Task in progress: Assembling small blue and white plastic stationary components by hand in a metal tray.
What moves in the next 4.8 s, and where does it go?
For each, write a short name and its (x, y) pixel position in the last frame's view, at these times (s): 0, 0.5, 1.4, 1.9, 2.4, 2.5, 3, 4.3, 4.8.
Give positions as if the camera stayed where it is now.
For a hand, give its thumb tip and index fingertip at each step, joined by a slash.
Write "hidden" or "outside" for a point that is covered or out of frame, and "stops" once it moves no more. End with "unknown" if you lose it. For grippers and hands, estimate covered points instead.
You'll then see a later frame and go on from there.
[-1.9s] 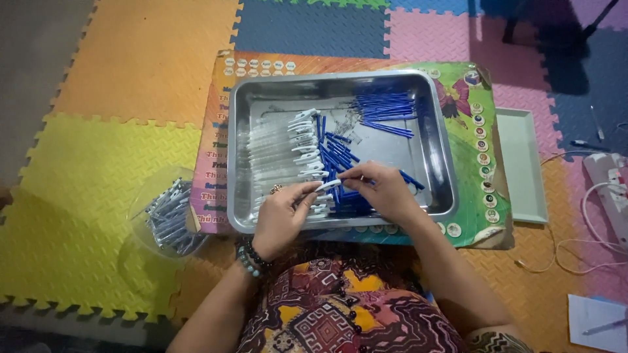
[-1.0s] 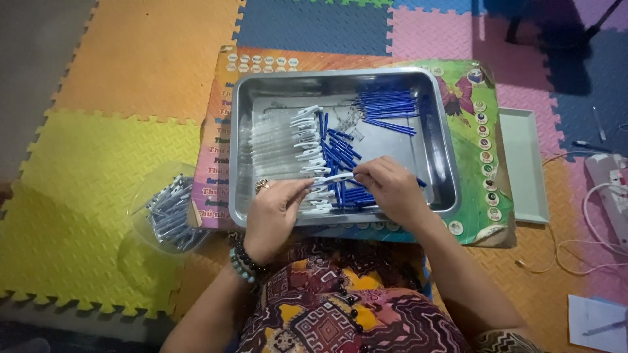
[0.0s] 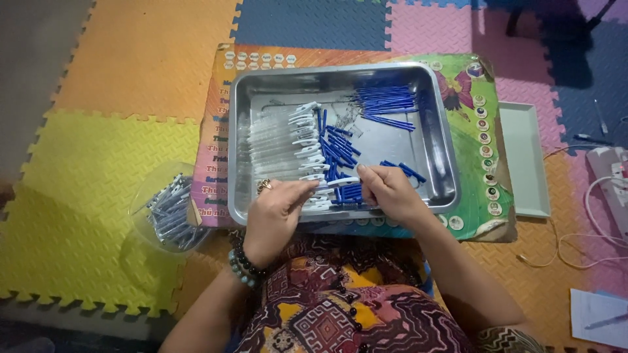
clear pen barrel with white clip: (330, 184) (327, 184) (327, 179) (329, 182) (331, 182) (331, 182) (292, 170) hidden hidden
left hand: (310, 193)/(319, 184) (312, 195)/(320, 186) (307, 193)/(315, 185) (311, 195)/(319, 187) (312, 195)/(321, 186) (312, 195)/(321, 185) (276, 181)/(286, 172) (288, 189)/(293, 184) (313, 176)/(316, 168)
right hand: (361, 164)/(369, 200) (363, 170)/(361, 183) (360, 171)/(360, 174) (362, 172)/(360, 176) (364, 172)/(362, 174) (364, 172)/(362, 176) (372, 161)/(367, 154) (369, 152)/(369, 149) (360, 153)/(360, 150)

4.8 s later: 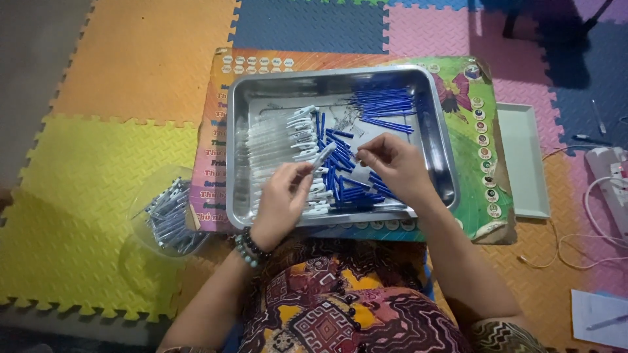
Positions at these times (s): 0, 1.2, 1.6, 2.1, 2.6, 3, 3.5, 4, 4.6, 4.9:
clear pen barrel with white clip: (316, 163) (345, 164) (340, 164) (326, 154) (339, 171) (341, 171) (332, 168) (313, 166) stops
thin blue ink refill: (387, 126) (387, 126) (387, 126) (386, 129) (389, 141) (372, 161) (373, 161) (364, 155) (370, 150) (370, 150)
left hand: (312, 179)/(315, 170) (339, 171)/(343, 168) (334, 173)/(338, 169) (320, 175)/(324, 160) (335, 185)/(337, 171) (336, 188)/(338, 173) (328, 182)/(331, 167) (305, 180)/(310, 167) stops
right hand: (359, 155)/(360, 152) (382, 139)/(381, 139) (371, 150)/(367, 145) (406, 136)/(412, 134) (378, 149)/(378, 140) (366, 160)/(362, 154) (369, 162)/(365, 154) (397, 155)/(393, 151) (407, 141)/(402, 141) (406, 143)/(402, 143)

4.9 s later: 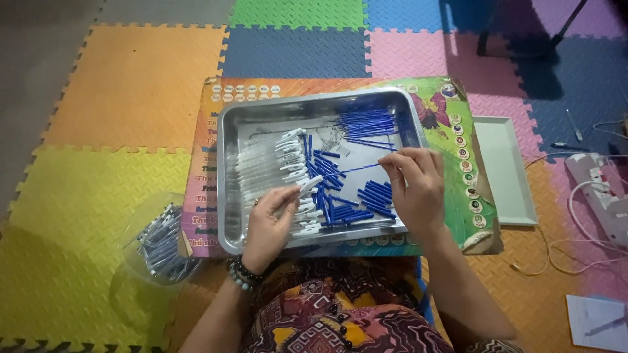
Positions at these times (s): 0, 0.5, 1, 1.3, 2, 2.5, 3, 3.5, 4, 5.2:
clear pen barrel with white clip: (302, 188) (309, 194) (310, 193) (311, 193) (306, 188) (308, 190) (309, 192) (310, 192) (312, 194) (314, 197)
thin blue ink refill: (353, 169) (357, 174) (357, 170) (340, 181) hidden hidden hidden hidden hidden hidden
left hand: (298, 201)/(302, 188) (303, 205)/(310, 193) (304, 203)/(311, 191) (304, 202)/(311, 191) (300, 200)/(305, 189) (301, 201)/(307, 190) (301, 202)/(308, 190) (304, 203)/(312, 192) (304, 206)/(311, 195) (306, 208)/(311, 199)
right hand: (386, 160)/(382, 161) (385, 157)/(381, 158) (380, 152)/(376, 152) (354, 174)/(348, 169) (352, 204)/(353, 200) (358, 177)/(355, 174) (359, 176)/(355, 174) (353, 178)/(353, 170) (355, 173)/(356, 167) (357, 180)/(355, 181)

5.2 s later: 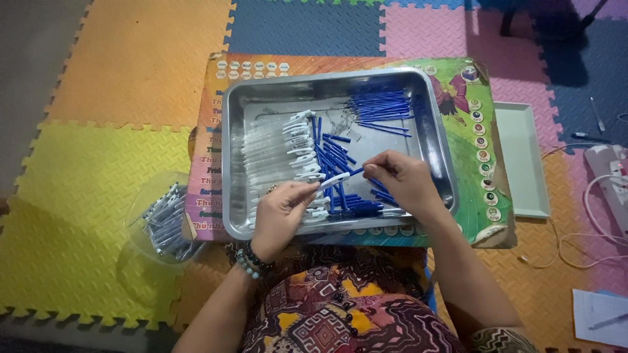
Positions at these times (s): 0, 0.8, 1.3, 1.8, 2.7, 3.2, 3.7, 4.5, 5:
clear pen barrel with white clip: hidden hidden hidden hidden (292, 199) (306, 189) (315, 190) (301, 177) (298, 175)
thin blue ink refill: (385, 130) (385, 130) (385, 130) (385, 130) (385, 130) (385, 130) (385, 130) (385, 128) (380, 145)
left hand: (315, 196)/(320, 187) (316, 198)/(322, 189) (318, 197)/(324, 189) (224, 186)/(217, 165) (285, 205)/(289, 199) (297, 198)/(302, 192) (302, 199)/(305, 192) (297, 194)/(301, 176) (294, 187)/(299, 176)
right hand: (370, 169)/(367, 169) (355, 176)/(355, 185) (353, 169)/(357, 191) (389, 155)/(388, 153) (366, 183)/(368, 178) (351, 180)/(349, 176) (348, 182)/(347, 178) (403, 137)/(404, 136) (396, 143)/(394, 140)

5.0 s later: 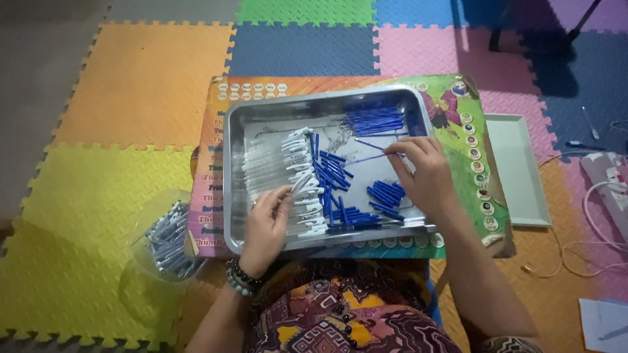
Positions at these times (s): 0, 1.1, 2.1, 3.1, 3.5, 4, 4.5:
clear pen barrel with white clip: (295, 187) (300, 196) (306, 199) stops
left hand: (292, 199)/(296, 188) (295, 203)/(302, 194) (301, 206)/(309, 197) (303, 209)/(311, 198) (300, 206)/(307, 197) (303, 210)/(311, 200) (301, 208)/(306, 201)
right hand: (389, 154)/(387, 151) (338, 186)/(333, 173) (349, 196)/(342, 187) (344, 189)/(341, 180) (349, 191)/(342, 180) (344, 191)/(342, 180) (349, 183)/(346, 178)

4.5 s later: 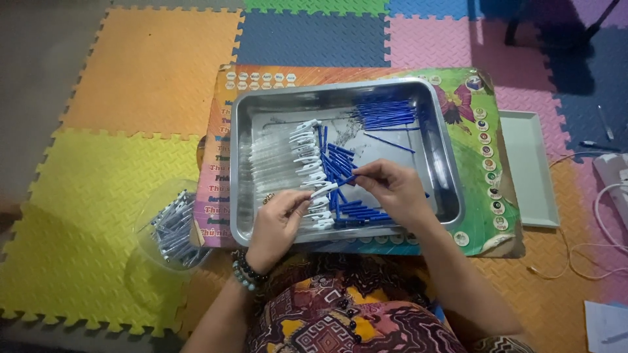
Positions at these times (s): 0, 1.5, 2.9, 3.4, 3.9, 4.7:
clear pen barrel with white clip: hidden hidden hidden (296, 186) (326, 193) (325, 192)
left hand: (308, 202)/(313, 196) (313, 207)/(319, 201) (154, 222)/(145, 213) (283, 200)/(293, 190) (313, 206)/(320, 195) (314, 207)/(319, 197)
right hand: (358, 179)/(355, 173) (347, 193)/(344, 192) (375, 160)/(366, 157) (364, 172)/(362, 169) (371, 176)/(371, 169) (369, 172)/(363, 168)

